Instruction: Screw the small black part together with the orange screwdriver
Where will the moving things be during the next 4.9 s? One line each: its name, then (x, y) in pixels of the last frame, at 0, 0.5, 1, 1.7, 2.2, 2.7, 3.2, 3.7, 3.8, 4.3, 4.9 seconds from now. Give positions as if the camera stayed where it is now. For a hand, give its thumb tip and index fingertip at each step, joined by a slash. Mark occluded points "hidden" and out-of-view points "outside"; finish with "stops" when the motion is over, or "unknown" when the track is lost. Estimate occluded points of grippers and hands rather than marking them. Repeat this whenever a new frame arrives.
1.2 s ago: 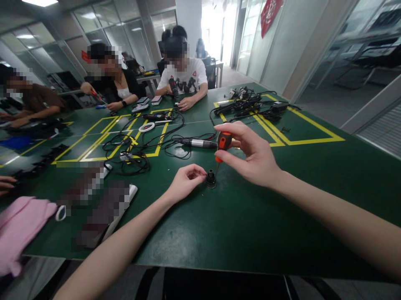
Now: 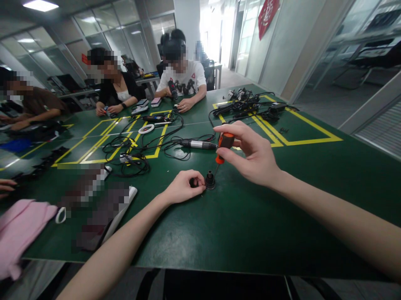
orange and black screwdriver: (223, 148) (223, 147) (226, 143) (229, 137) (228, 135) (217, 143) (219, 147) (222, 148) stops
left hand: (205, 188)/(204, 189) (211, 189)/(214, 177) (210, 185)/(214, 178) (209, 183)/(213, 177) stops
right hand: (215, 152)/(210, 134) (216, 150)/(210, 134) (217, 145)/(217, 127) (216, 146)/(223, 117) (214, 148)/(222, 111) (207, 157)/(207, 156) (209, 164)/(204, 161) (209, 165)/(204, 155) (210, 164)/(205, 158) (215, 170)/(206, 158) (213, 171)/(207, 159)

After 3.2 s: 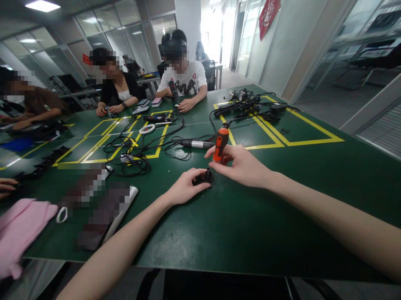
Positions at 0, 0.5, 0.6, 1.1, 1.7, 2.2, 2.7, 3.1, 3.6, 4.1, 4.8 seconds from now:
right hand: (210, 164)/(205, 161) (210, 165)/(205, 156) (211, 165)/(206, 158) (216, 170)/(208, 158) (214, 171)/(208, 159) (211, 167)/(207, 159) (212, 167)/(207, 159) (210, 166)/(209, 162) (210, 166)/(208, 159) (211, 166)/(207, 159) (209, 163)/(209, 160)

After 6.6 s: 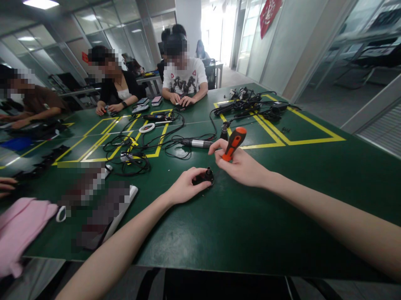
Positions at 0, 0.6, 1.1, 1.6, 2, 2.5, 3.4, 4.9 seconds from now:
orange and black screwdriver: (233, 145) (214, 165) (211, 170) stops
black plastic half shell: hidden hidden (206, 170) (206, 169) (204, 169) (198, 175) (192, 167) (187, 171)
left hand: (211, 184)/(212, 175) (210, 182)/(213, 174) (209, 178)/(211, 165) (209, 176)/(211, 162) (206, 176)/(207, 164) (192, 176)/(203, 173) (185, 169)/(190, 171) (191, 171)/(195, 170)
right hand: (217, 161)/(213, 159) (217, 174)/(215, 166) (213, 162)/(214, 168) (212, 156)/(214, 166) (212, 154)/(215, 164) (213, 152)/(215, 163) (212, 154)/(215, 163) (211, 171)/(207, 174)

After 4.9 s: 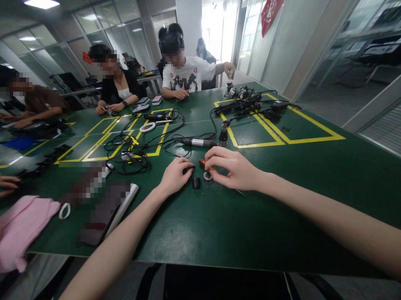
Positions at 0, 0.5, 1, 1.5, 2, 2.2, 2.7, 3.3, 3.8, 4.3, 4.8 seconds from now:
small black part with metal disc and shaft: (208, 175) (208, 175) (208, 175) (208, 175) (208, 173) (208, 174) (208, 174) (208, 174) (208, 174) (204, 170) (201, 168)
black plastic half shell: (187, 170) (188, 171) (188, 172) (188, 172) (188, 172) (188, 172) (188, 172) (188, 172) (200, 181) (193, 178) (191, 176)
black plastic half shell: (197, 182) (200, 183) (203, 183) (222, 187) (221, 186) (221, 186) (222, 185) (217, 182) (217, 181) (212, 179) (209, 176)
left hand: (191, 170)/(195, 169) (190, 170)/(192, 172) (197, 172)/(196, 173) (201, 171)/(202, 170) (210, 178)/(202, 173) (214, 180)/(206, 179) (210, 179)/(204, 180) (206, 198)/(211, 170) (212, 192)/(214, 176) (203, 188)/(207, 170) (198, 183)/(203, 163)
right hand: (211, 169)/(206, 172) (200, 189)/(195, 190) (204, 187)/(196, 185) (223, 190)/(215, 187) (224, 179)/(220, 177) (218, 181)/(213, 174) (214, 188)/(214, 189) (221, 188)/(217, 184) (218, 186)/(212, 180) (212, 184)/(207, 177) (215, 192)/(215, 187)

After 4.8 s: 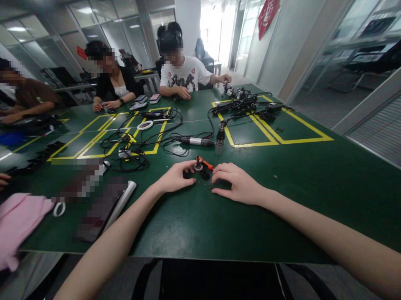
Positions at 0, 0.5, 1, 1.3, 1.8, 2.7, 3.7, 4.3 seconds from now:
left hand: (195, 181)/(200, 162) (202, 181)/(202, 164) (200, 179)/(202, 157) (201, 194)/(202, 155) (205, 184)/(202, 156) (199, 180)/(201, 162) (198, 180)/(201, 160) (195, 180)/(199, 164)
right hand: (211, 189)/(212, 184) (207, 190)/(209, 187) (209, 184)/(210, 186) (211, 182)/(209, 182) (211, 185)/(207, 182) (212, 187)/(206, 185) (210, 190)/(203, 182) (208, 194)/(198, 183)

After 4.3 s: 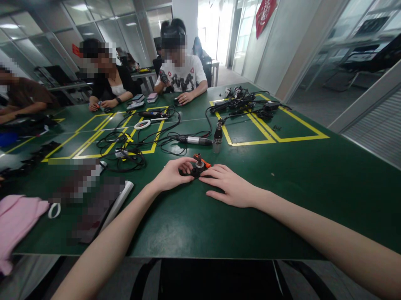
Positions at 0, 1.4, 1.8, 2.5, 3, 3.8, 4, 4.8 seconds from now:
orange and black screwdriver: (207, 165) (218, 156) (240, 129) (225, 129) (216, 140) (237, 102) (236, 105) (231, 123)
small black part with metal disc and shaft: (199, 164) (199, 165) (186, 158) stops
black and silver drill chuck: (217, 134) (217, 134) (217, 134) (216, 133) (213, 149) (212, 161) (211, 164) (204, 175)
left hand: (193, 179)/(197, 164) (205, 172)/(200, 167) (191, 164)/(187, 162) (190, 187)/(187, 153) (189, 170)/(187, 155) (215, 175)/(210, 153) (217, 176)/(214, 163) (218, 182)/(208, 183)
right hand: (206, 193)/(197, 183) (228, 165)/(225, 157) (242, 139)/(240, 136) (208, 140)/(217, 135) (209, 162)/(206, 152) (234, 106)/(227, 107) (232, 110)/(228, 108) (221, 132)/(231, 103)

